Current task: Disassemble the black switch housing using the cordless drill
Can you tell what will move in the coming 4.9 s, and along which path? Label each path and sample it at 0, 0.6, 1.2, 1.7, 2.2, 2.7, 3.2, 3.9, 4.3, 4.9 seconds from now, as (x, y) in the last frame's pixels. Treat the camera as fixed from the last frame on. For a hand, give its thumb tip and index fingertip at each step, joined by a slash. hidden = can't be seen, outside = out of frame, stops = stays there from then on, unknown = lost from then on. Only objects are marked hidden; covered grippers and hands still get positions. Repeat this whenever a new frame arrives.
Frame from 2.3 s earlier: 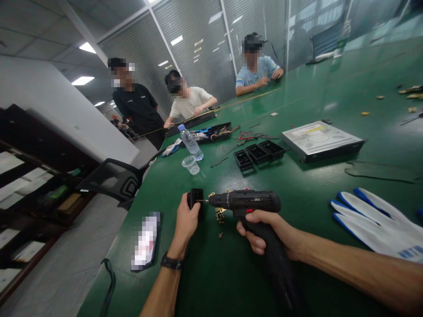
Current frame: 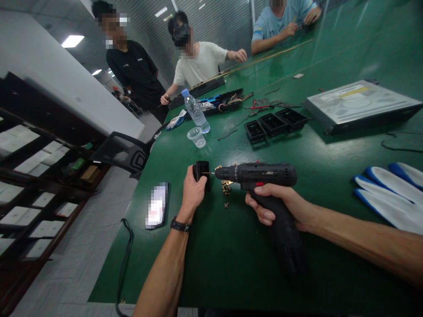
black cordless drill: (266, 182) (266, 181) (268, 181) (267, 181) (268, 182) (269, 183) (253, 199) (236, 213) (238, 215) (241, 221)
left hand: (203, 177)/(202, 170) (203, 176)/(202, 171) (203, 177)/(202, 170) (203, 176)/(202, 170) (205, 180)/(204, 169) (205, 177)/(203, 169) (208, 177)/(201, 166) (208, 173)/(199, 167) (212, 175)/(199, 167) (207, 173)/(198, 168)
right hand: (256, 191)/(253, 205) (257, 191)/(252, 204) (257, 190)/(255, 204) (258, 190)/(252, 205) (257, 191)/(253, 206) (256, 190)/(255, 205) (245, 212)/(236, 217) (229, 234)/(224, 234) (227, 234)/(229, 246) unknown

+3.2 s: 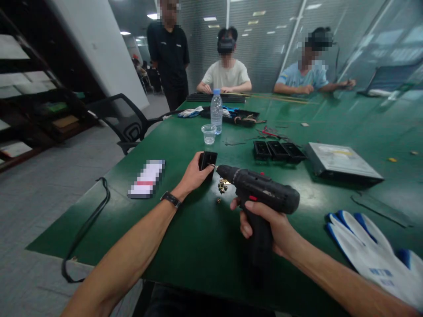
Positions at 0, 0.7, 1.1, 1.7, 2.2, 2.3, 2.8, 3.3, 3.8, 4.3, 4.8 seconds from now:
black cordless drill: (258, 195) (241, 202) (244, 202) (240, 211) (237, 218) (235, 219) (233, 223) (233, 223) (234, 224) (233, 220) (244, 216)
right hand: (247, 203)/(236, 207) (229, 217)/(222, 216) (228, 216)/(228, 225) unknown

